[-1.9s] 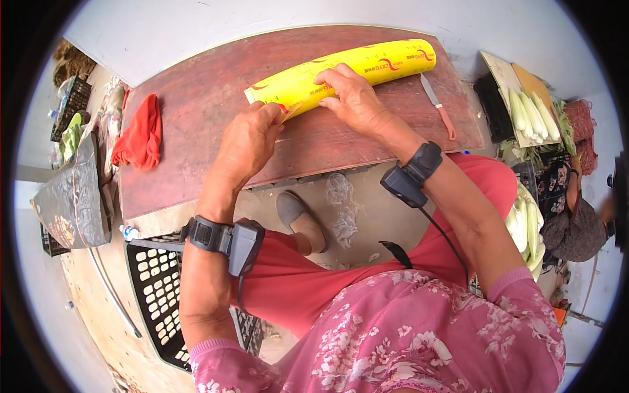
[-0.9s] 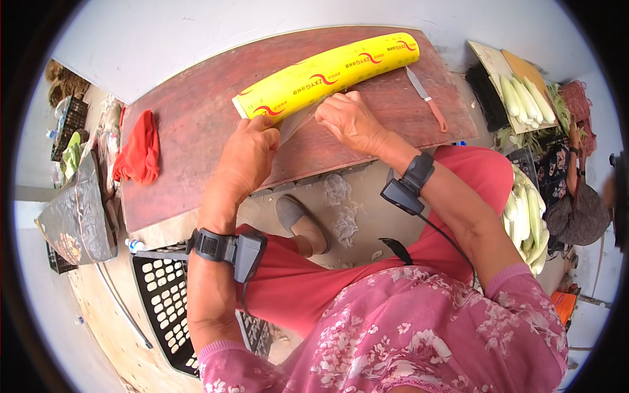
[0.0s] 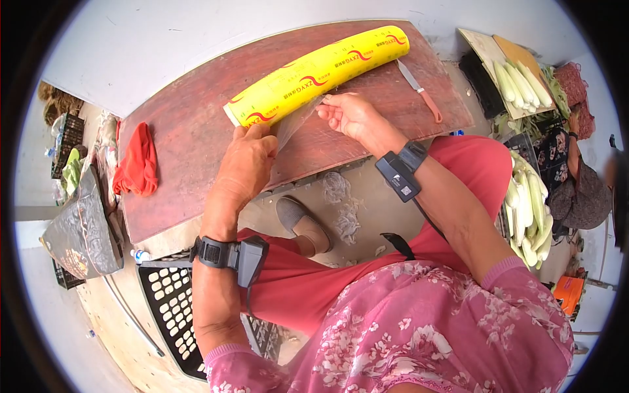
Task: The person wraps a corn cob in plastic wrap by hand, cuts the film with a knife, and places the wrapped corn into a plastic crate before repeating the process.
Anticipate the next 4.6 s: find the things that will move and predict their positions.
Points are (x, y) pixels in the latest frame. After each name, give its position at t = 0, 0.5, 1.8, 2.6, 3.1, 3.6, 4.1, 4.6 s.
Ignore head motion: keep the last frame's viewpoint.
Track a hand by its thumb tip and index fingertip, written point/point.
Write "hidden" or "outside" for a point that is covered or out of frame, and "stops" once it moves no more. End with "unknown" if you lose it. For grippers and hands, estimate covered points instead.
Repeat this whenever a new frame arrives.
left hand: (265, 157)/(271, 154) (269, 164)/(274, 160) (273, 165)/(282, 160) (270, 159)/(277, 158) (268, 161)/(274, 159) (273, 167)/(276, 166) (277, 166)/(278, 167) (276, 166)/(282, 163)
right hand: (326, 99)/(323, 100) (337, 111)/(336, 114) (341, 95)/(339, 97) (348, 104)/(347, 104) (324, 104)/(323, 107) (343, 120)/(343, 121) (349, 116)/(352, 112) (320, 137)/(308, 122)

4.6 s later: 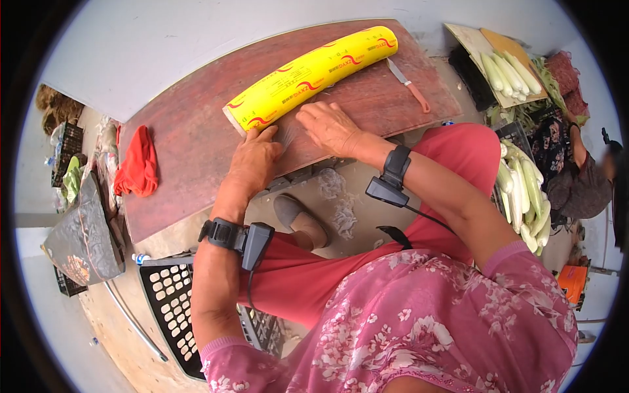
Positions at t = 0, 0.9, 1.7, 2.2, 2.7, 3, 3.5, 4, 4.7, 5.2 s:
pale green corn cob: (490, 73) (490, 73) (490, 73) (490, 73) (490, 73) (490, 73) (490, 73) (490, 68) (468, 62) (302, 130)
left hand: (270, 160)/(276, 157) (272, 159)/(276, 159) (277, 159)/(280, 160) (278, 161)/(281, 160) (279, 161)/(283, 156) (279, 159)/(284, 156) (307, 144)/(304, 138) (284, 159)/(283, 161) (273, 163)/(275, 163) (285, 150)/(288, 147)
right hand: (311, 131)/(300, 117) (316, 111)/(320, 105) (334, 109)/(335, 105) (334, 116)/(340, 99) (420, 74)/(423, 71) (510, 94)/(507, 81) (507, 90)/(498, 78) (497, 81)/(493, 68) (496, 41)/(471, 30) (300, 148)/(268, 123)

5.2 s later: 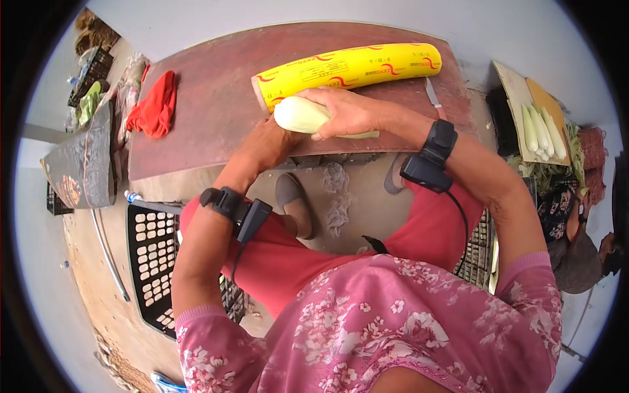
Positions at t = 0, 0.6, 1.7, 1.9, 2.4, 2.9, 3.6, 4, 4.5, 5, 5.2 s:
yellow roll of plastic wrap: (346, 68) (346, 68) (346, 68) (346, 68) (346, 68) (346, 68) (346, 68) (346, 68) (342, 55) stops
pale green corn cob: (322, 119) (309, 104) (316, 106) (315, 106) (316, 103) (316, 101) (325, 97) (326, 91) (321, 95) stops
left hand: (300, 133)/(305, 131) (287, 145)/(297, 139) (282, 123)/(283, 122) (279, 117)/(280, 113) (278, 107)/(275, 106) (269, 99)/(267, 99) (308, 126)/(305, 91) (309, 114)/(300, 82) (305, 112)/(304, 84) stops
right hand: (315, 136)/(291, 102) (305, 116)/(292, 89) (319, 112)/(300, 103) (316, 116)/(301, 101) (307, 112)/(302, 99) (307, 107)/(304, 101) (308, 106)/(301, 97) (325, 92)/(314, 82) (379, 61)/(374, 53) (357, 58)/(351, 51) (356, 57)/(355, 57)

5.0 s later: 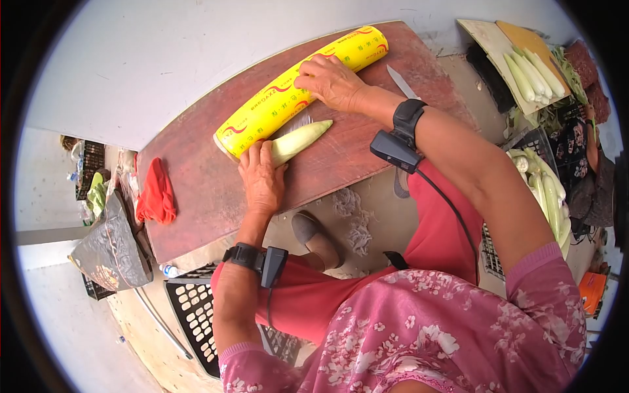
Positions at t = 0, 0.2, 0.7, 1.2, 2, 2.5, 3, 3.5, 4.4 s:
left hand: (281, 166)/(269, 141) (280, 167)/(269, 141) (276, 163)/(263, 137) (277, 164)/(265, 139) (277, 163)/(266, 139) (276, 161)/(266, 139) (273, 158)/(266, 137) stops
right hand: (311, 91)/(302, 86) (309, 92)/(309, 91) (321, 93)/(320, 91) (335, 117)/(335, 116) (339, 113)/(333, 107) (334, 113)/(330, 113) (314, 138)/(306, 119) (296, 142)/(293, 138) (310, 130)/(310, 128)

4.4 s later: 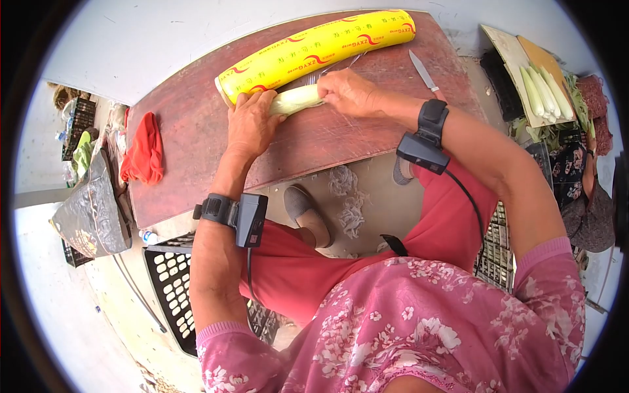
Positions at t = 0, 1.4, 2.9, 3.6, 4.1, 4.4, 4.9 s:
right hand: (326, 97)/(326, 95) (310, 99)/(310, 97) (309, 107)/(312, 101) (307, 105)/(304, 103) (308, 83)/(313, 81) (308, 111)/(309, 97) (324, 113)/(327, 109)

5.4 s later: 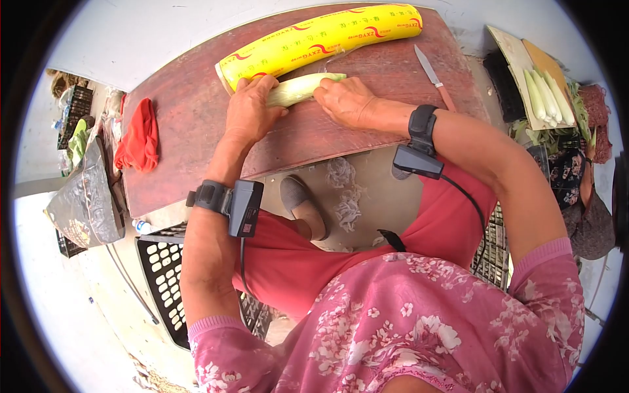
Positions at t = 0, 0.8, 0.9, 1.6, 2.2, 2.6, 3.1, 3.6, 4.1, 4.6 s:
pale green corn cob: (298, 89) (299, 87) (299, 87) (301, 92) (299, 91) (300, 89) (300, 89) (301, 88) (284, 94) (290, 90)
left hand: (281, 112)/(276, 87) (278, 108)/(275, 83) (278, 108)/(275, 83) (285, 107)/(278, 90) (278, 86)/(274, 87) (277, 79)/(271, 84) (277, 77)/(269, 79) (277, 77)/(269, 79) (253, 78)/(250, 79) (293, 107)/(287, 90)
right hand: (325, 103)/(325, 100) (330, 81)/(332, 81) (331, 81)/(332, 81) (334, 87)/(339, 84) (329, 85)/(333, 82) (338, 74)/(341, 70) (325, 91)/(330, 80) (329, 84)/(329, 71) (313, 96)/(301, 77) (313, 96)/(304, 79)

